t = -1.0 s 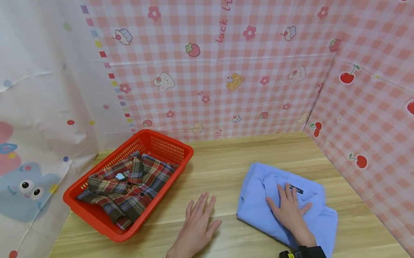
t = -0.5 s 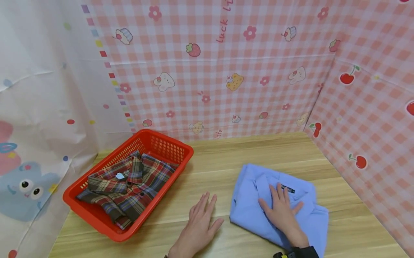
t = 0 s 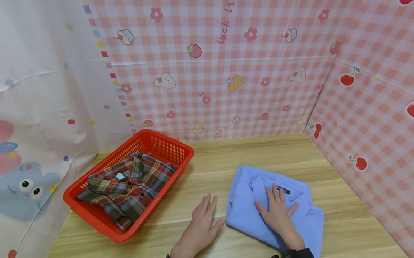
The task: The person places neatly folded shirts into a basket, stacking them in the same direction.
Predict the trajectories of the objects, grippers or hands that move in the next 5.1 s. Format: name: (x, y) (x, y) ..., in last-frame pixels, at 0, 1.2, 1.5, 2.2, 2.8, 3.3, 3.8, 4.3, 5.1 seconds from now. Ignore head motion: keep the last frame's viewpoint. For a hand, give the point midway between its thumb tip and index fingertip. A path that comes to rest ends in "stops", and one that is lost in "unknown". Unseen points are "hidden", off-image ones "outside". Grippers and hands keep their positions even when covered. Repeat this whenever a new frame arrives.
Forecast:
folded light blue shirt: (275, 208) (266, 210) (265, 210) (264, 210) (264, 210) (264, 210) (264, 210) (262, 211) (260, 210)
right hand: (258, 191) (250, 194) unknown

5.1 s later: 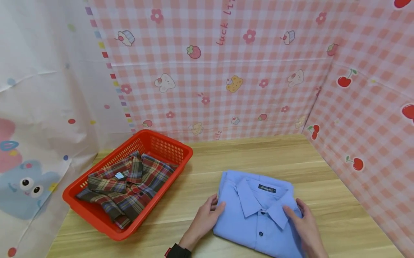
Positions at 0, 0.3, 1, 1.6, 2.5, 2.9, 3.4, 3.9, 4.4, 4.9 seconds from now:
folded light blue shirt: (258, 210) (254, 210) (247, 213) (247, 213) (244, 208) (241, 205) (237, 203) (232, 201) (227, 199) (221, 196)
left hand: (219, 195) (218, 192) (214, 191) (213, 191) (209, 184) (206, 181) (201, 179) (197, 179) (191, 179) (185, 177)
right hand: (287, 197) (283, 198) (269, 200) (270, 198) (268, 190) (267, 186) (262, 183) (258, 180) (252, 176) (246, 173)

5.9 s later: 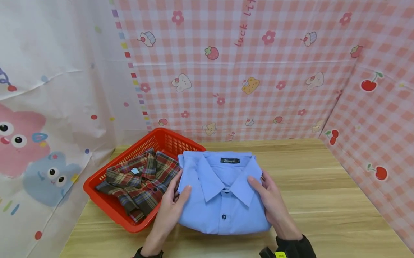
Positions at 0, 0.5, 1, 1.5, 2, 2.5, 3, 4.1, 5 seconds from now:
folded light blue shirt: (223, 192) (218, 190) (212, 190) (205, 188) (199, 188) (194, 186) (186, 184) (172, 180) (163, 175)
left hand: (187, 174) (182, 174) (173, 174) (168, 175) (163, 176) (156, 177) (152, 176) (138, 182) (129, 182)
right hand: (247, 169) (242, 167) (235, 164) (228, 162) (219, 159) (211, 156) (202, 152) (185, 147) (173, 142)

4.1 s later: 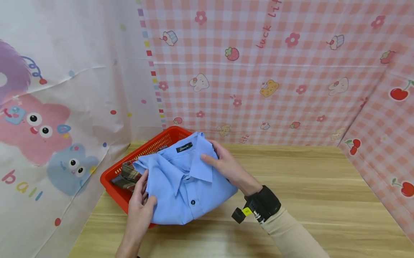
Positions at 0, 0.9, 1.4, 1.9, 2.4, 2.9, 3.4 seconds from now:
folded light blue shirt: (186, 179) (177, 174) (172, 171) (165, 166) (161, 160) (160, 161) (160, 165)
left hand: (153, 179) (144, 178) (142, 180) (139, 179) (140, 177) (148, 179) (151, 181)
right hand: (201, 147) (189, 142) (184, 140) (182, 136) (180, 132) (178, 136) (180, 143)

